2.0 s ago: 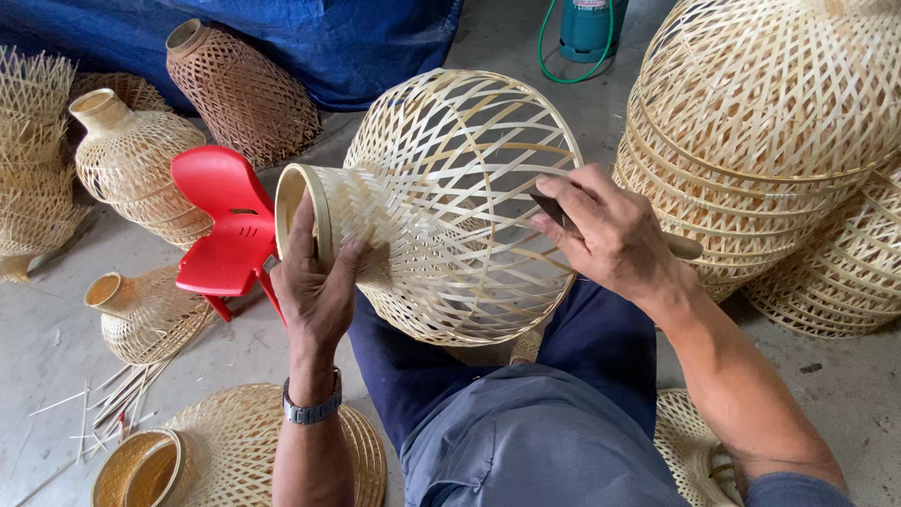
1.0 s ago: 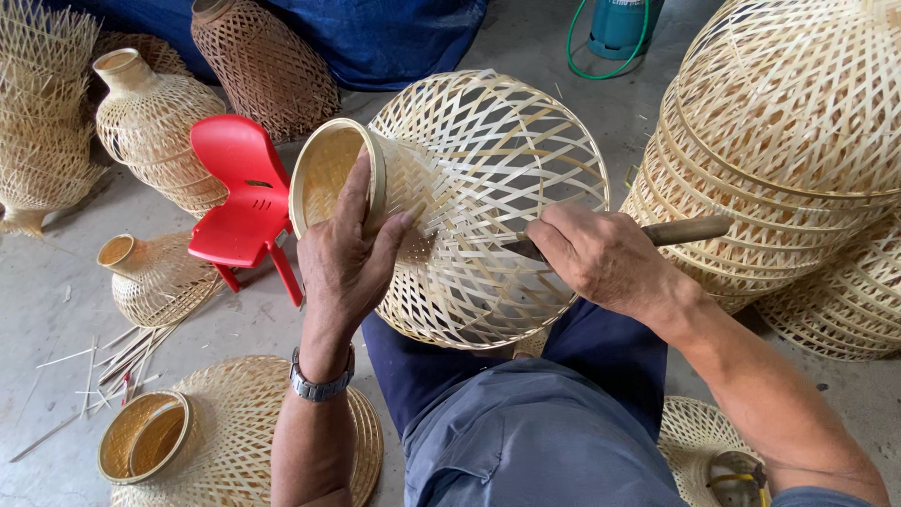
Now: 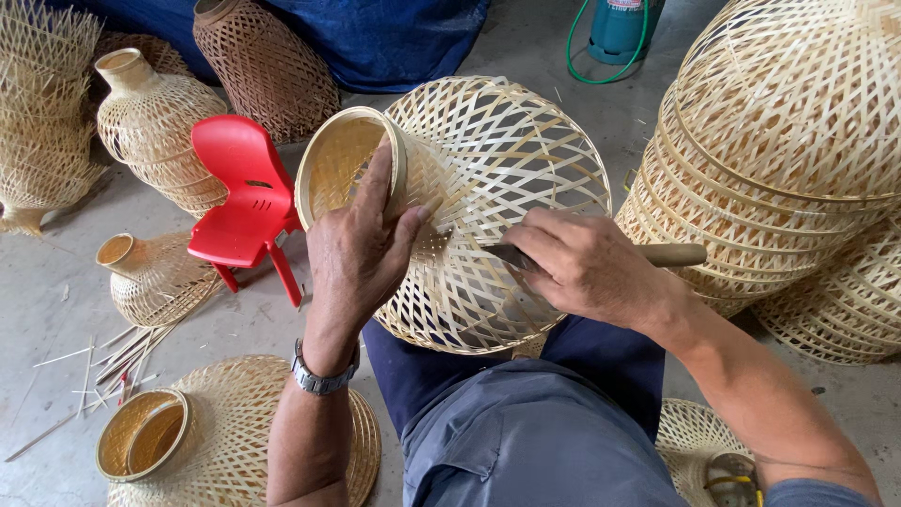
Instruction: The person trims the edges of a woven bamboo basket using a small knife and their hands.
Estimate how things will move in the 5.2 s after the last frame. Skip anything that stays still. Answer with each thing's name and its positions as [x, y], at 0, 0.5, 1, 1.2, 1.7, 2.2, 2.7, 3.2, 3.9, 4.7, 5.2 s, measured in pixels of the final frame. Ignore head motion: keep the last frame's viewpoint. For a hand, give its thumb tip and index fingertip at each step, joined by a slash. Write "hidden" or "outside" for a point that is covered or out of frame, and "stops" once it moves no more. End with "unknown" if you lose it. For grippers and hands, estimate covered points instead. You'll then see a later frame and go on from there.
woven bamboo basket: [462, 211] [462, 218] [466, 222] [471, 221] [469, 202] [463, 212] [462, 225] [473, 217] [451, 207] [439, 177] [441, 186]
small wooden-handled knife: [605, 255] [599, 254] [591, 253] [602, 254] [622, 268] [615, 264] [638, 250] [635, 264] [662, 276] [625, 294] [626, 295]
left hand: [423, 212]/[384, 139] [429, 216]/[393, 145] [429, 216]/[394, 147] [418, 219]/[381, 149] [395, 224]/[353, 157] [401, 227]/[364, 158] [363, 225]/[336, 169] [362, 223]/[331, 162] [378, 215]/[344, 145] [399, 213]/[347, 141] [401, 218]/[352, 148]
right hand: [517, 269]/[509, 242] [518, 253]/[505, 239] [513, 250]/[505, 245] [517, 246]/[522, 237] [574, 255]/[582, 232] [540, 284]/[528, 251] [599, 235]/[607, 210] [559, 272]/[548, 239] [565, 269]/[565, 210] [523, 275]/[542, 192] [516, 262]/[511, 202]

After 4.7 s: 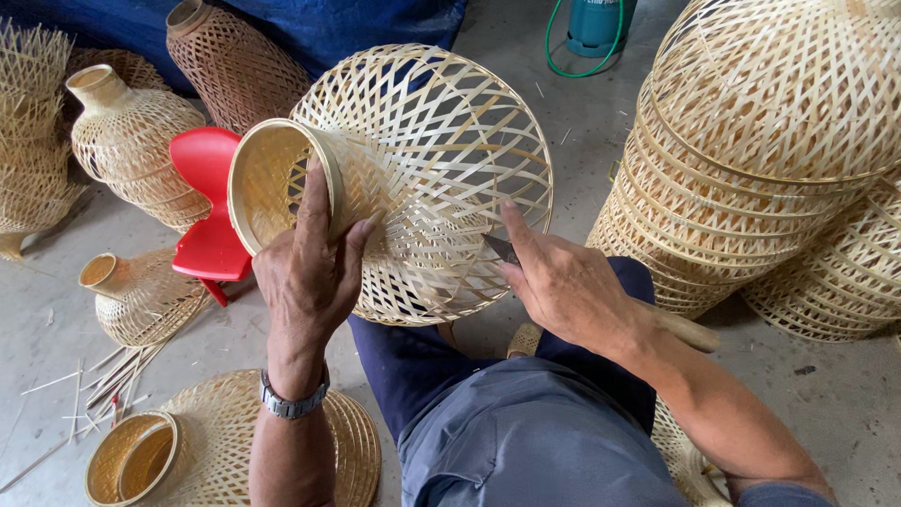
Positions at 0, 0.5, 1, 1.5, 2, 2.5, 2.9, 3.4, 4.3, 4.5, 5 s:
woven bamboo basket: [408, 186] [411, 195] [409, 196] [412, 191] [414, 174] [419, 176] [419, 177] [417, 176] [416, 167] [415, 170] [393, 195]
small wooden-handled knife: [602, 293] [603, 294] [638, 256] [630, 231] [564, 277] [573, 276] [569, 278] [520, 286] [467, 245] [470, 247] [551, 272]
left hand: [371, 224]/[310, 156] [374, 229]/[317, 162] [382, 218]/[329, 150] [404, 219]/[370, 151] [396, 212]/[334, 157] [402, 219]/[339, 163] [400, 218]/[338, 166] [403, 217]/[337, 178] [400, 225]/[330, 195] [399, 224]/[328, 196] [395, 230]/[331, 202]
right hand: [502, 279]/[514, 196] [494, 266]/[484, 207] [519, 242]/[479, 210] [517, 233]/[476, 201] [478, 268]/[483, 188] [474, 258]/[475, 185] [469, 253]/[456, 210] [454, 252]/[443, 207] [442, 247]/[450, 186] [443, 245]/[444, 195] [493, 196]/[499, 156]

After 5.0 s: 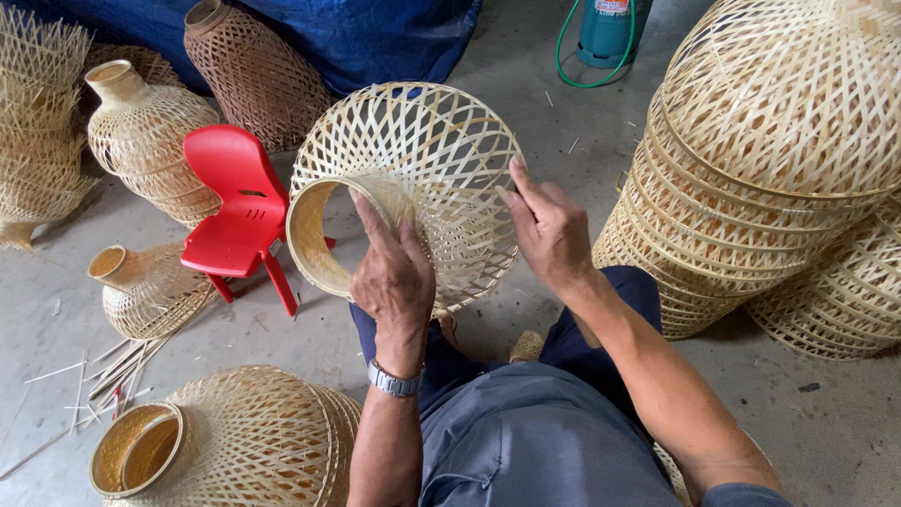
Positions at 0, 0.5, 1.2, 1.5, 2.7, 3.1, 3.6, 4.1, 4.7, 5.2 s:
woven bamboo basket: [408, 193] [420, 179] [430, 165] [433, 166] [444, 172] [440, 165] [439, 168] [407, 189] [449, 185] [449, 185]
small wooden-handled knife: [563, 275] [557, 224] [558, 278] [562, 279] [477, 253] [476, 257] [475, 259] [565, 264] [644, 289] [620, 293]
left hand: [408, 228]/[347, 199] [388, 226]/[324, 201] [405, 227]/[341, 199] [407, 227]/[344, 198] [406, 227]/[345, 203] [411, 225]/[349, 201] [407, 227]/[345, 202] [395, 229]/[332, 201] [391, 232]/[336, 181] [398, 230]/[345, 176]
right hand: [507, 197]/[515, 157] [532, 222]/[553, 162] [464, 260]/[480, 184] [467, 258]/[481, 180] [455, 260]/[469, 197] [448, 259]/[455, 201] [447, 255]/[446, 214] [514, 216]/[519, 174] [546, 255]/[554, 196] [512, 270]/[504, 210]

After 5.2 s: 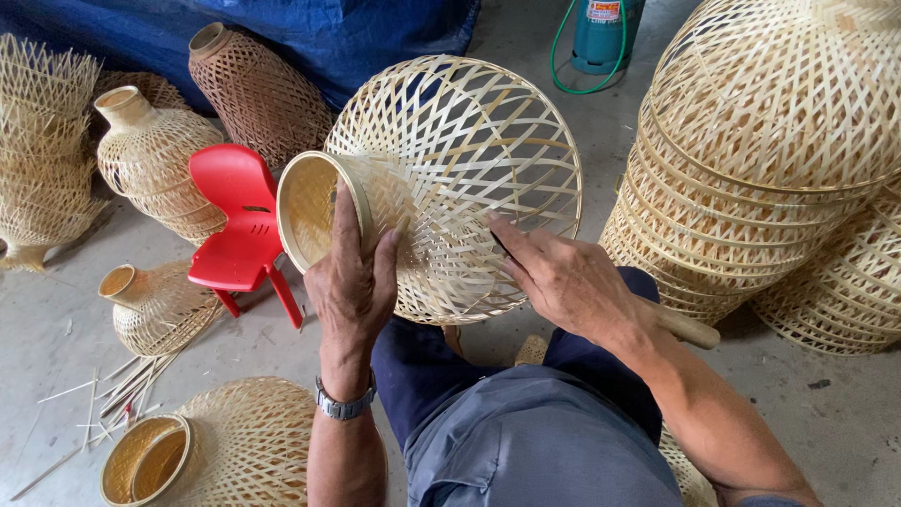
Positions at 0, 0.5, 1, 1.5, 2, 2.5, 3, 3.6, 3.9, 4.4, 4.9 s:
woven bamboo basket: [439, 190] [422, 191] [428, 193] [425, 202] [442, 199] [438, 196] [437, 207] [443, 216] [447, 217] [436, 215] [466, 233]
small wooden-handled knife: [608, 290] [583, 295] [568, 290] [564, 258] [560, 255] [613, 293] [603, 279] [621, 293] [623, 298] [674, 282] [609, 298]
left hand: [392, 236]/[338, 184] [383, 233]/[324, 183] [387, 233]/[329, 184] [374, 236]/[318, 190] [364, 246]/[309, 208] [367, 250]/[310, 206] [361, 253]/[313, 206] [353, 251]/[311, 208] [357, 255]/[314, 212] [343, 259]/[300, 218] [354, 260]/[321, 222]
right hand: [504, 271]/[493, 213] [516, 272]/[502, 222] [496, 268]/[487, 221] [545, 262]/[550, 208] [535, 268]/[548, 199] [520, 267]/[530, 192] [539, 251]/[527, 208] [538, 275]/[520, 231] [522, 279]/[503, 227] [573, 256]/[573, 183] [581, 241]/[564, 224]

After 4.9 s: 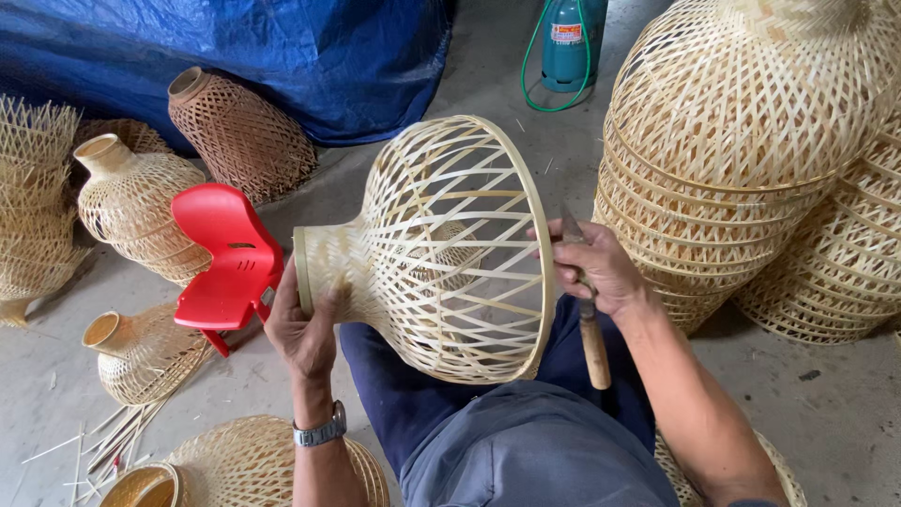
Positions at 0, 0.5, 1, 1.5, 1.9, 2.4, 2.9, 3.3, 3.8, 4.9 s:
woven bamboo basket: [442, 251] [469, 261] [475, 265] [472, 264] [454, 259] [485, 274] [516, 270] [521, 272] [515, 277] [523, 284]
small wooden-handled knife: [586, 303] [559, 293] [555, 293] [551, 292] [546, 286] [459, 239] [428, 266] [428, 271] [429, 274] [448, 280]
left hand: [334, 286]/[300, 251] [374, 288]/[351, 257] [377, 293]/[355, 265] [377, 291]/[356, 265] [368, 278]/[362, 255] [416, 294]/[423, 291] [437, 291]/[443, 294] [442, 291]/[448, 294] [441, 295]/[447, 297] [441, 299]/[449, 301]
right hand: [553, 250]/[537, 234] [516, 257]/[500, 226] [519, 271]/[497, 232] [510, 248]/[494, 232] [524, 232]/[504, 223] [441, 260]/[452, 248] [373, 235]/[379, 235] [380, 239]/[379, 241] [377, 243]/[379, 246] [382, 236]/[390, 245]

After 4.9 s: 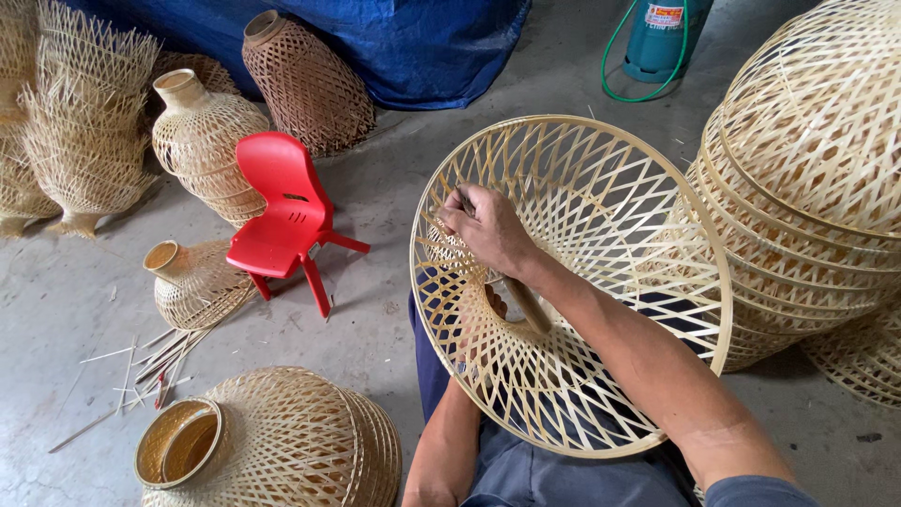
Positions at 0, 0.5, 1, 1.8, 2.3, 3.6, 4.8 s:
woven bamboo basket: [569, 282] [545, 275] [518, 252] [526, 209] [517, 205] [494, 208] [486, 206]
small wooden-handled knife: [504, 268] [518, 171] [720, 106] [656, 246] [654, 227] [653, 255] [633, 260]
left hand: [481, 282]/[489, 286] [481, 270]/[490, 272] [429, 267]/[439, 267] [392, 225]/[392, 222] [391, 223]/[386, 220] [396, 196]/[384, 182] [398, 188]/[387, 176]
right hand: [443, 211]/[449, 221] [485, 163]/[496, 172] [686, 116]/[709, 107] [615, 193]/[616, 144] [622, 178]/[638, 139] [558, 257]/[565, 225] [540, 257]/[559, 229]

